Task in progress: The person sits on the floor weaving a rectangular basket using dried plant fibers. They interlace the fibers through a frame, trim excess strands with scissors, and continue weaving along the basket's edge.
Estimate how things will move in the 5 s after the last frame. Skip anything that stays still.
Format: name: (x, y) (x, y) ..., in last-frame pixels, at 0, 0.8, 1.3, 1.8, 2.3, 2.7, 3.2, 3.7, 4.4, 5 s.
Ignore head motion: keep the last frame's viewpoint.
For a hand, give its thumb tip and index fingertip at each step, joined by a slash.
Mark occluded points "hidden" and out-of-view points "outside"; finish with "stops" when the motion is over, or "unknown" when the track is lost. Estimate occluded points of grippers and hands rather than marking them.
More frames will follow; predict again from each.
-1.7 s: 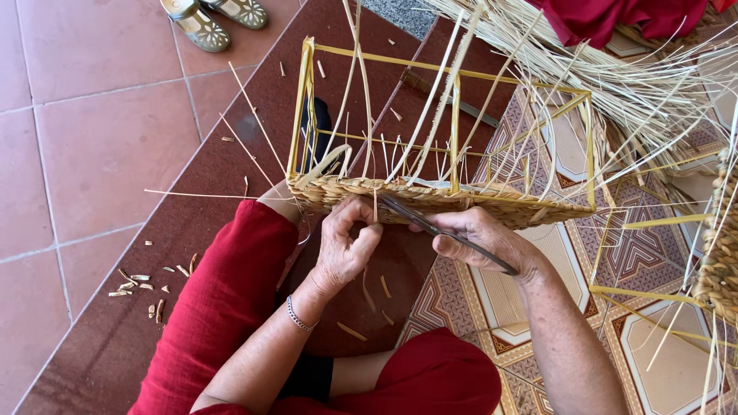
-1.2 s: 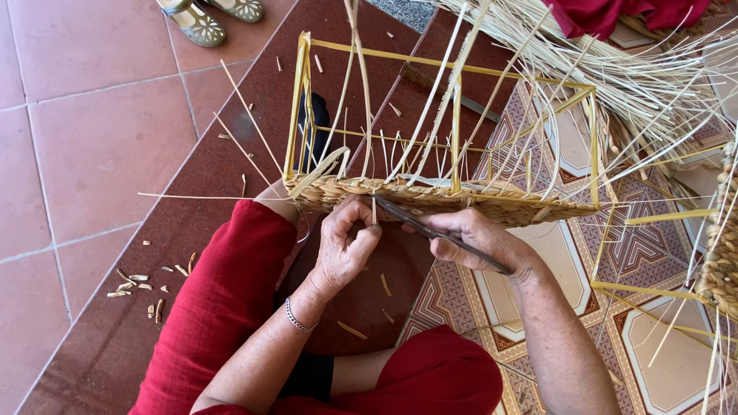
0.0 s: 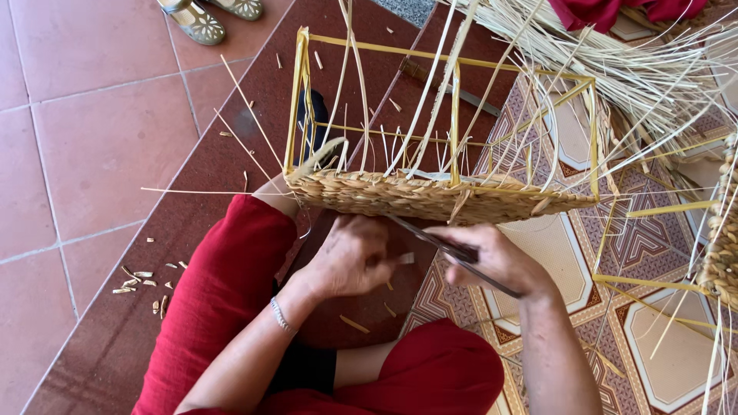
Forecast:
partly woven rectangular basket with yellow frame: (441, 154) (424, 144) (418, 145) (422, 198) (466, 224) (466, 224) (461, 225) (457, 224) stops
black metal scissors: (455, 256) (515, 346) (526, 363) (542, 387) stops
short fiber offcut: (402, 259) (357, 237) (357, 237) hidden hidden hidden hidden hidden hidden hidden
left hand: (376, 268)/(369, 265) (300, 185)/(300, 168) (287, 161)/(309, 157) (276, 169)/(302, 175) (379, 295)/(399, 287) (442, 281)/(469, 273) (467, 250)/(474, 221) (468, 259)/(472, 244) (469, 258)/(471, 256) (469, 257)/(478, 244)
right hand: (451, 275)/(429, 242) (501, 355)/(519, 347) (527, 227)/(552, 212) (512, 288)/(524, 290) (513, 322)/(522, 323) (485, 284)/(504, 273) (479, 298)/(491, 295) (454, 293)/(474, 280) (446, 292)/(474, 279) (480, 283)/(500, 268)

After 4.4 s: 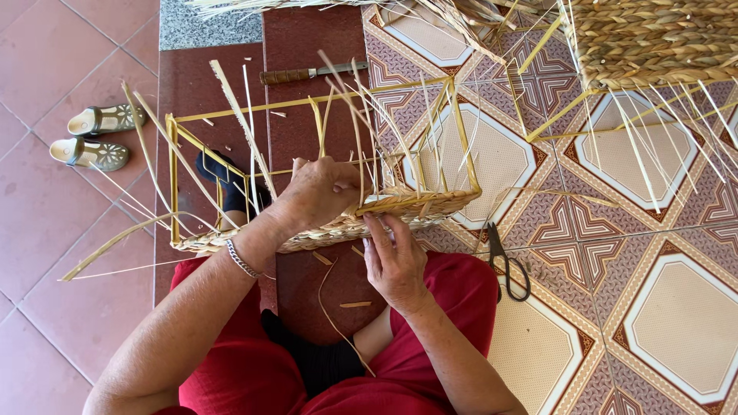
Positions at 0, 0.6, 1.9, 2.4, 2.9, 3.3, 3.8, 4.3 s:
partly woven rectangular basket with yellow frame: (325, 178) (323, 180) (321, 173) (320, 174) (319, 175) (320, 175) (316, 170) (306, 177)
left hand: (359, 199)/(361, 196) (356, 198)/(358, 182) (360, 201)/(364, 193) (361, 197)/(367, 193) (363, 203)/(360, 200) (372, 197)/(356, 206) (345, 181)/(338, 196) (342, 204)/(345, 194)
right hand: (365, 238)/(368, 213) (374, 212)/(373, 191) (375, 227)/(374, 212) (370, 227)/(368, 207) (373, 229)/(366, 207) (359, 220)/(373, 213) (366, 219)/(373, 217) (345, 218)/(355, 218)

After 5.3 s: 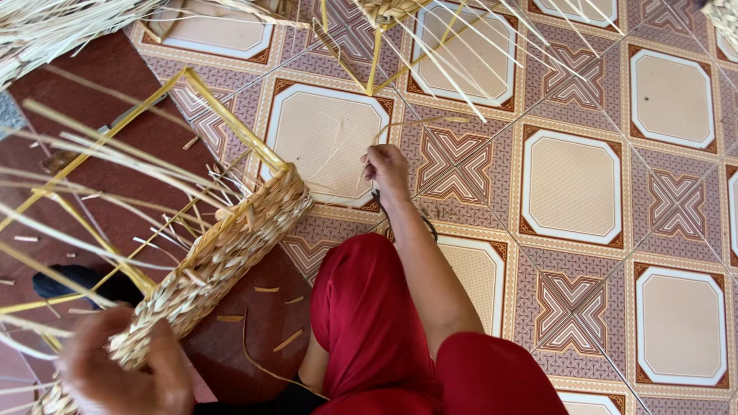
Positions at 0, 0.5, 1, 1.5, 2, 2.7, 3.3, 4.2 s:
partly woven rectangular basket with yellow frame: (161, 248) (161, 248) (161, 248) (161, 248) (161, 248) (183, 241) stops
long tan dried fiber strand: (398, 124) (320, 248) (297, 280) (315, 267) (301, 312) (303, 281) (300, 283) (283, 279)
left hand: (176, 312)/(122, 304) (312, 302)/(314, 298) (257, 375)/(270, 372) (233, 357)/(233, 348) (265, 326)/(265, 310) (195, 270)/(190, 256) (199, 261)/(200, 253) (204, 249)/(213, 257)
right hand: (367, 154)/(366, 155) (321, 261)/(318, 261) (341, 195)/(341, 193) (402, 165)/(408, 162) (278, 320)/(264, 301) (269, 258)/(271, 258) (252, 264)/(257, 259) (224, 258)/(236, 260)

